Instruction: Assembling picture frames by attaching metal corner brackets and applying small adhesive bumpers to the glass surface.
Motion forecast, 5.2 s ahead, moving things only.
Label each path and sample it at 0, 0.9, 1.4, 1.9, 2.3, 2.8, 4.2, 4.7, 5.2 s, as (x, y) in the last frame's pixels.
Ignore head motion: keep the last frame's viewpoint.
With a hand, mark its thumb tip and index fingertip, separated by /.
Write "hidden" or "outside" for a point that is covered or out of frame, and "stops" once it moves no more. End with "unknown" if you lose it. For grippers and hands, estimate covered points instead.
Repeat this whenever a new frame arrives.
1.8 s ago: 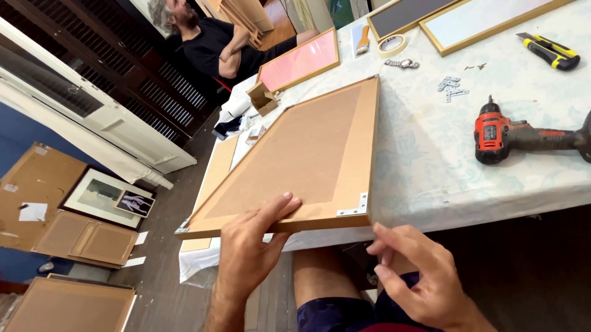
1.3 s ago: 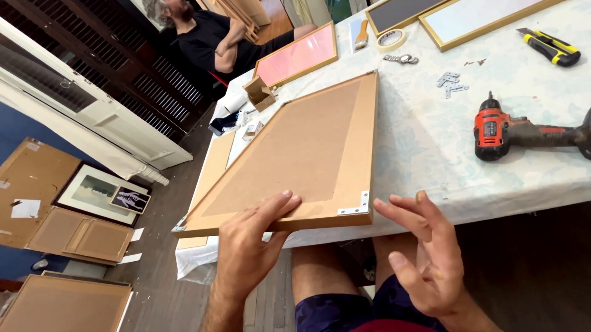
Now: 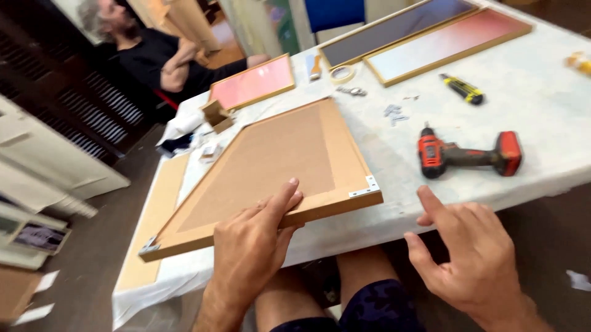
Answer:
large gold picture frame: (270, 166) (243, 165) stops
left hand: (294, 222)/(292, 183) (292, 194)/(292, 161) (284, 198)/(291, 161) (285, 200)/(294, 165) (288, 199)/(293, 167) (287, 200)/(295, 166) (293, 200)/(296, 167) (279, 201)/(296, 167) (279, 202)/(296, 168)
right hand: (412, 228)/(420, 193) (408, 188)/(387, 172) (407, 193)/(385, 176) (414, 192)/(392, 170) (418, 192)/(394, 170) (415, 201)/(392, 182) (398, 206)/(384, 185) (399, 204)/(390, 179) (408, 206)/(400, 181)

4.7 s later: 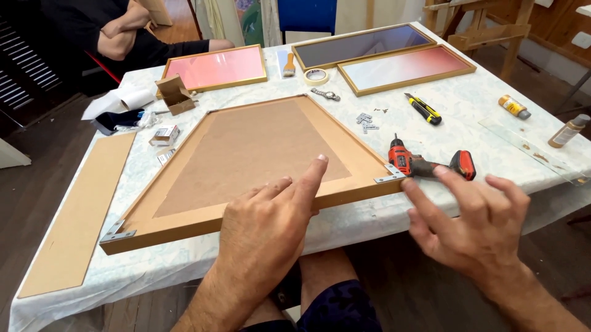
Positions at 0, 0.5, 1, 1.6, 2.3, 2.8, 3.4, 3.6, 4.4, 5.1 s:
large gold picture frame: (256, 151) (256, 151) (257, 152) (257, 153) (257, 156) (257, 157) (256, 158) (257, 158) (279, 175) (273, 194)
left hand: (291, 194)/(319, 158) (289, 196)/(318, 160) (291, 195)/(319, 160) (304, 198)/(321, 162) (303, 203)/(322, 170) (308, 204)/(322, 172) (309, 205)/(323, 174) (306, 206)/(323, 176) (333, 264)/(338, 250) (342, 279)/(350, 262)
right hand: (411, 206)/(405, 181) (418, 209)/(414, 184) (405, 216)/(401, 194) (374, 247)/(375, 221) (404, 236)/(416, 231) (372, 267)/(383, 251) (372, 271)/(381, 252) (369, 273)/(377, 254) unknown

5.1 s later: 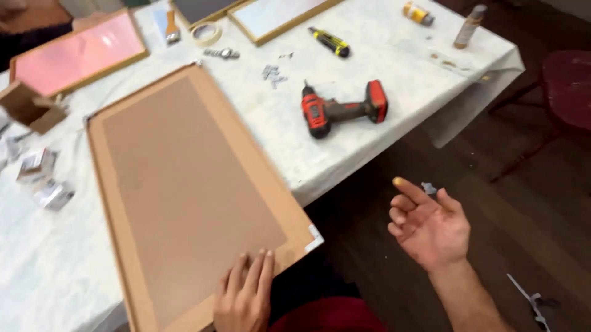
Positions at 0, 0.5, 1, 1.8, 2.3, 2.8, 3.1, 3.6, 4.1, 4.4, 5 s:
large gold picture frame: (185, 194) (176, 156) stops
clear glass strip with gold paint dabs: (441, 62) (441, 62) (439, 53) (417, 72) (411, 76) stops
right hand: (440, 190)/(397, 179) (464, 84)/(465, 69) (464, 76)/(492, 38) (455, 94)/(488, 57) (447, 88)/(457, 54) (540, 128)/(561, 126) (456, 129)/(480, 97) (437, 129)/(457, 95) (436, 153)/(440, 133) (483, 136)/(463, 117) (449, 124)/(460, 94)

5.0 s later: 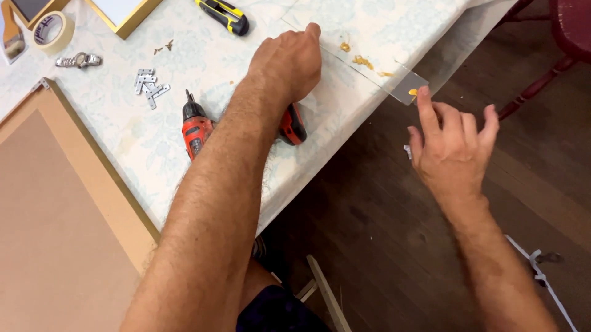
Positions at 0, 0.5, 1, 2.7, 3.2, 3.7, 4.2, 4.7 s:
large gold picture frame: (37, 234) (37, 234) (37, 234) (37, 234) (37, 234) (37, 234) (53, 256) (5, 186)
left hand: (298, 53)/(309, 52) (297, 52)/(310, 45) (294, 51)/(307, 46) outside outside outside outside outside
right hand: (414, 128)/(423, 89) (464, 138)/(456, 150) (403, 147)/(397, 149) (351, 258)/(353, 269) unknown

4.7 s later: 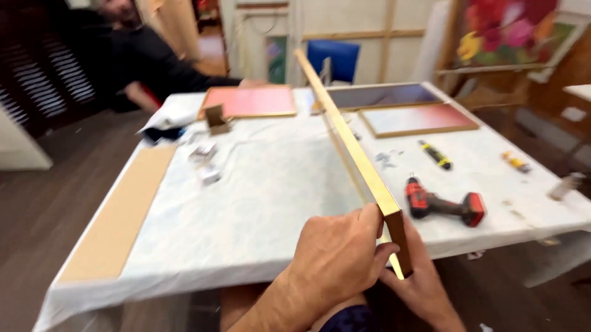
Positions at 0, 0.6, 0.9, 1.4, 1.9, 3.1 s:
large gold picture frame: (346, 152) (348, 146) (360, 143) (385, 157) (408, 160) (339, 206)
left hand: (393, 250)/(371, 231) (443, 212)/(431, 133) (453, 155)/(469, 138) (500, 120)/(477, 127) (382, 251)/(389, 263) (288, 269)/(300, 266)
right hand: (374, 266)/(397, 214) (406, 245)/(431, 200) (415, 235)/(433, 200) (440, 229)/(454, 249) (461, 230)/(461, 219) (412, 263)/(418, 241)

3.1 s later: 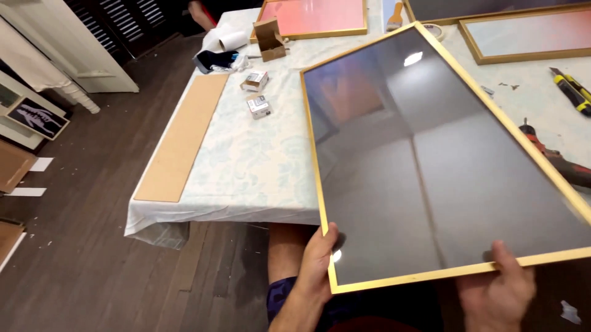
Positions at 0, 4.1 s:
large gold picture frame: (406, 152) (324, 154)
left hand: (333, 222)/(348, 220) (288, 305)/(286, 288)
right hand: (496, 245)/(514, 219) outside

